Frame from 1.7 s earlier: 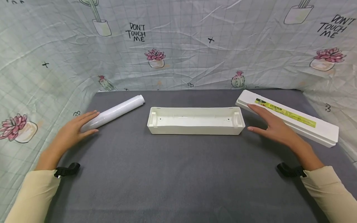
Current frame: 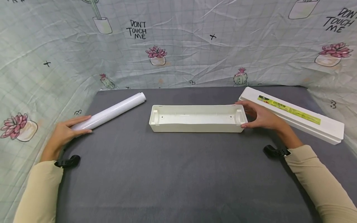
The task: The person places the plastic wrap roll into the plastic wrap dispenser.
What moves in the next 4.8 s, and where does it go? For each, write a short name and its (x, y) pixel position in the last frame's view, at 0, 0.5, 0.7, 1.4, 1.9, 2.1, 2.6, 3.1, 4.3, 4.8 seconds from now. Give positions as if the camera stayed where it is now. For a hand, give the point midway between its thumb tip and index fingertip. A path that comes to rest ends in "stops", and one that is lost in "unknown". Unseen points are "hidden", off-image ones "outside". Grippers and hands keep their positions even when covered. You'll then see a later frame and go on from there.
white plastic wrap roll: (109, 114) (109, 113) (109, 113) (109, 112) (110, 111) (110, 109) (111, 105) (116, 105) (140, 107) (144, 106)
left hand: (87, 124) (87, 122) (88, 122) (88, 122) (89, 121) (88, 120) (88, 116) (92, 113) (112, 112) (115, 111)

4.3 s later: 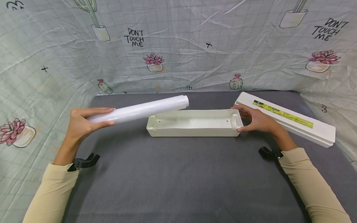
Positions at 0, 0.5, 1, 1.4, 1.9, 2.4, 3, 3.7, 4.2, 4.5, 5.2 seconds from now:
white plastic wrap roll: (138, 111) (142, 111) (153, 109) (159, 108) (164, 105) (171, 105) (178, 106) (188, 105) (197, 104) (199, 109) (196, 110)
left hand: (109, 117) (113, 116) (123, 114) (129, 113) (134, 111) (141, 109) (148, 108) (159, 104) (169, 102) stops

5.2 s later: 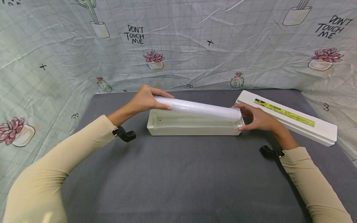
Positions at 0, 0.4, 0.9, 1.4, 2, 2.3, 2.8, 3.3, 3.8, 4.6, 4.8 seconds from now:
white plastic wrap roll: (197, 108) (198, 112) (197, 116) (197, 118) (196, 118) (196, 118) stops
left hand: (170, 103) (174, 108) (175, 113) (175, 118) (175, 118) (175, 119) (174, 120) (174, 119) (162, 104) (152, 108) (152, 110)

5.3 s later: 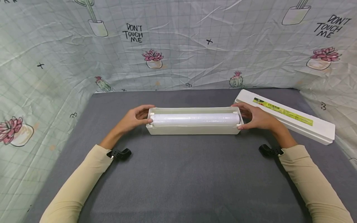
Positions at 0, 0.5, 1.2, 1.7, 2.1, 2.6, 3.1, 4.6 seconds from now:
left hand: (152, 114) (152, 121) stops
right hand: (234, 117) (234, 117) (234, 117) (235, 117) (249, 112) (275, 112) (286, 114) (303, 120)

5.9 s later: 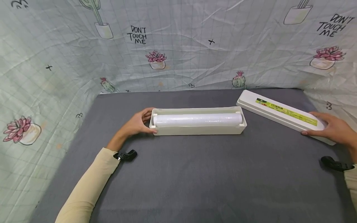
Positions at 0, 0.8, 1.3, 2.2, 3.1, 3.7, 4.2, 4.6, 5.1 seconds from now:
white dispenser lid with yellow-green label: (287, 115) (286, 110) (285, 111) (279, 109) (277, 108) (274, 109) (272, 109) stops
left hand: (154, 120) (155, 121) (154, 121) (156, 121) (175, 102) (201, 95) (217, 93) (226, 93) (226, 95)
right hand: (309, 122) (309, 117) (307, 118) (302, 115) (299, 115) (298, 115) (295, 116) stops

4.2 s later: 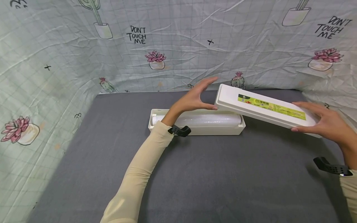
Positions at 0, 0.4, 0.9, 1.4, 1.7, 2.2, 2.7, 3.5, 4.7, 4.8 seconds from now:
white dispenser lid with yellow-green label: (271, 110) (269, 110) (268, 109) (268, 106) (266, 106) (256, 106) (247, 106) (237, 106) (217, 102) (215, 102)
left hand: (216, 93) (226, 94) (225, 96) (218, 92) (215, 93) (205, 95) (197, 97) (189, 99) (170, 99) (168, 100)
right hand: (293, 116) (292, 117) (292, 117) (300, 114) (299, 113) (289, 113) (279, 114) (269, 113) (253, 104) (252, 103)

